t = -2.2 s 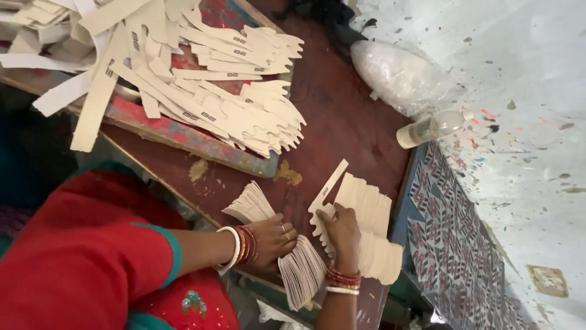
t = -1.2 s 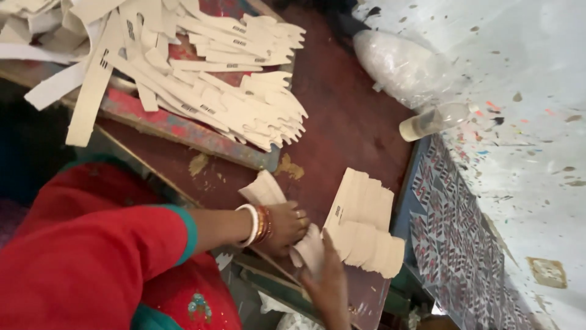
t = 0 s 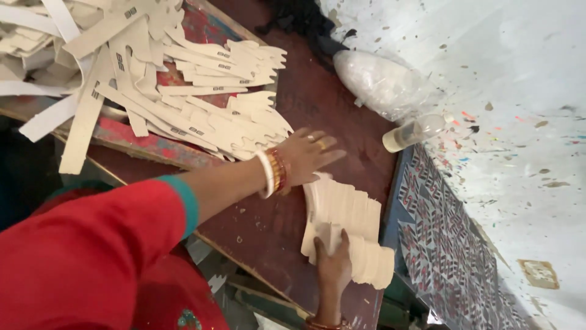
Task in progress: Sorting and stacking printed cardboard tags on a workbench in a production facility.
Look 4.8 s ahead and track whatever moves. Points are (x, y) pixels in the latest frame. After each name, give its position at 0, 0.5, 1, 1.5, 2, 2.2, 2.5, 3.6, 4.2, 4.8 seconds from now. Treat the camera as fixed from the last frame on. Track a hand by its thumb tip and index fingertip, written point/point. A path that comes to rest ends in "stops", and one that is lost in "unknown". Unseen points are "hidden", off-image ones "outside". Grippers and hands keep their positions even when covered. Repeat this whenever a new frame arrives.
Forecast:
bundle of beige printed tags: (320, 220) (326, 219) (304, 224) stops
fanned bunch of beige printed tags: hidden hidden hidden hidden hidden (195, 137) (170, 111) (182, 146) (208, 150) (151, 101)
left hand: (326, 178)/(343, 150) (222, 215)/(233, 203) (193, 171)/(202, 147) (158, 246)/(156, 208) (183, 203)/(191, 165) (201, 152)/(195, 156) (178, 117)/(166, 144) (187, 141)/(184, 169) (218, 188)/(206, 157) (167, 112)/(174, 137)
right hand: (315, 239)/(346, 230) (317, 243)/(336, 224) (277, 225)/(294, 205) (251, 204)/(258, 190) (213, 188)/(216, 182) (286, 163)/(274, 160) (245, 200)/(260, 177) (231, 164)/(256, 131) (239, 170)/(224, 161) (255, 183)/(248, 170)

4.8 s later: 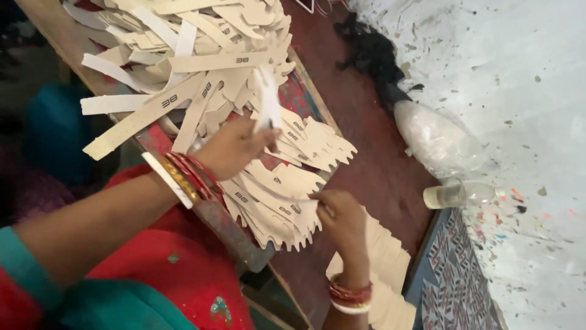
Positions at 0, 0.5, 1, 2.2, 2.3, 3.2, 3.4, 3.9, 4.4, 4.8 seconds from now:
fanned bunch of beige printed tags: (267, 119) (254, 117) (241, 115) (270, 144) (285, 178) (274, 172) (249, 133) (205, 99) (292, 165) (287, 178)
left hand: (279, 131)/(272, 151) (259, 134)/(263, 151) (260, 123)/(259, 145) (291, 155)/(273, 166) (300, 209)/(279, 197) (279, 213)/(267, 192) (251, 150)/(256, 159) (224, 82)/(224, 114) (298, 195)/(277, 185) (289, 210)/(287, 190)
right hand: (318, 205)/(314, 193) (306, 226)/(316, 201) (300, 228)/(304, 209) (327, 194)/(315, 181) (307, 178)/(300, 165) (287, 173)/(283, 165) (277, 203)/(297, 179) (258, 232)/(252, 201) (305, 170)/(300, 161) (290, 177)/(292, 173)

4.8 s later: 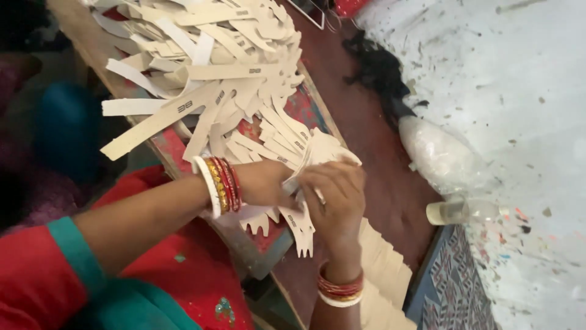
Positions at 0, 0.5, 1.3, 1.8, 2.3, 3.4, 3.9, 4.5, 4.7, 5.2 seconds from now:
fanned bunch of beige printed tags: (295, 179) (245, 99) (271, 139) (301, 166) (245, 105) (252, 108) (296, 159) (231, 89) (224, 86) (228, 81)
beige printed cardboard tag: hidden (291, 211) (295, 214) (316, 244) hidden hidden hidden hidden hidden hidden
left hand: (296, 211)/(293, 191) (259, 110)/(249, 128) (282, 152)/(270, 162) (311, 212)/(294, 187) (267, 106)/(258, 130) (274, 116)/(257, 140) (301, 197)/(287, 179) (253, 90)/(245, 114) (245, 82)/(241, 100) (249, 86)/(228, 104)
right hand: (299, 178)/(301, 174) (237, 211)/(241, 187) (298, 217)/(317, 204) (330, 215)/(326, 205) (294, 228)/(303, 206) (289, 191)/(288, 177) (313, 162)/(312, 150) (354, 165)/(356, 151) (298, 189)/(295, 173) (330, 188)/(321, 174)

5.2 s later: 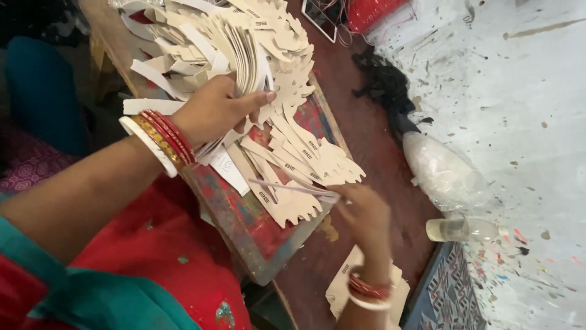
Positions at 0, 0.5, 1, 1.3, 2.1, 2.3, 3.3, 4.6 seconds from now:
fanned bunch of beige printed tags: (251, 90) (284, 149) (276, 139) (293, 157) (254, 114) (268, 126) (284, 147) (267, 139)
beige printed cardboard tag: (298, 190) (271, 239) (270, 246) (271, 239) hidden hidden hidden hidden
left hand: (270, 96)/(248, 111) (300, 166)/(285, 174) (291, 166)/(268, 161) (300, 188)/(281, 177) (274, 132)/(259, 146) (288, 141)/(269, 153) (303, 185)/(271, 178) (291, 145)/(290, 146)
right hand: (339, 200)/(331, 186) (329, 183)/(334, 165) (299, 257)/(287, 242) (308, 233)/(292, 218) (275, 214)/(280, 195) (329, 186)/(331, 172) (325, 189)/(316, 178) (305, 202)/(311, 180)

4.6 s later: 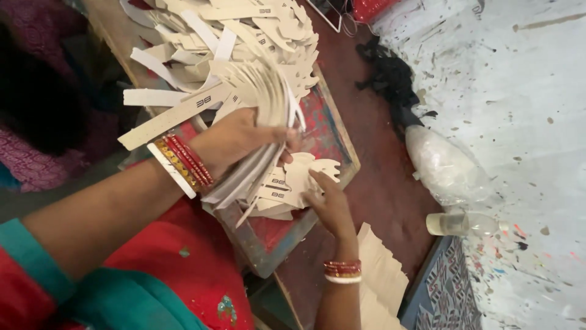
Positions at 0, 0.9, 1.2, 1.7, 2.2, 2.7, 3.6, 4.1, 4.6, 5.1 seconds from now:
fanned bunch of beige printed tags: (270, 128) (289, 125) (301, 154) (258, 125) (260, 116) (293, 149) (284, 140) (260, 121) (262, 120) (294, 161)
beige printed cardboard tag: (284, 195) (288, 186) (333, 159) hidden hidden hidden hidden hidden hidden hidden
beige printed cardboard tag: hidden hidden hidden hidden hidden hidden hidden hidden (289, 185) (322, 179)
left hand: (294, 135)/(293, 136) (280, 152)/(276, 118) (299, 183)/(298, 149) (280, 134)/(278, 143) (281, 138)/(280, 125) (307, 175)/(297, 150) (297, 168)/(279, 164) (280, 132)/(279, 132) (272, 148)/(268, 115) (302, 200)/(299, 149)
right hand: (305, 193)/(312, 171) (317, 177)/(319, 160) (362, 136)/(356, 119) (322, 187)/(324, 179) (327, 176)/(328, 169) (375, 134)/(353, 119) (351, 145)/(342, 133) (336, 213)/(326, 206) (310, 180)/(318, 172) (341, 165)/(336, 158)

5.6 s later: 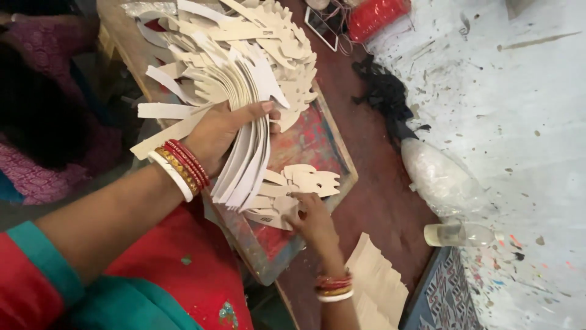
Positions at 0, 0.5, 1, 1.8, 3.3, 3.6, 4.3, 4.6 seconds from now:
fanned bunch of beige printed tags: (249, 119) (264, 130) (306, 172) (265, 133) (257, 135) (253, 132) (266, 131) (290, 160)
beige printed cardboard tag: hidden hidden hidden hidden hidden hidden (296, 190) (320, 174)
left hand: (266, 110)/(274, 119) (285, 130)/(280, 120) (311, 199)/(317, 177) (285, 137)/(286, 133) (267, 143)/(274, 134) (268, 142)/(269, 112) (276, 158)/(269, 107) (292, 188)/(300, 152)
right hand: (287, 215)/(294, 195) (309, 187)/(309, 169) (343, 170)/(338, 160) (340, 179)/(335, 169) (312, 186)/(313, 171) (313, 205)/(315, 193) (317, 188)/(319, 173) (339, 154)/(331, 148)

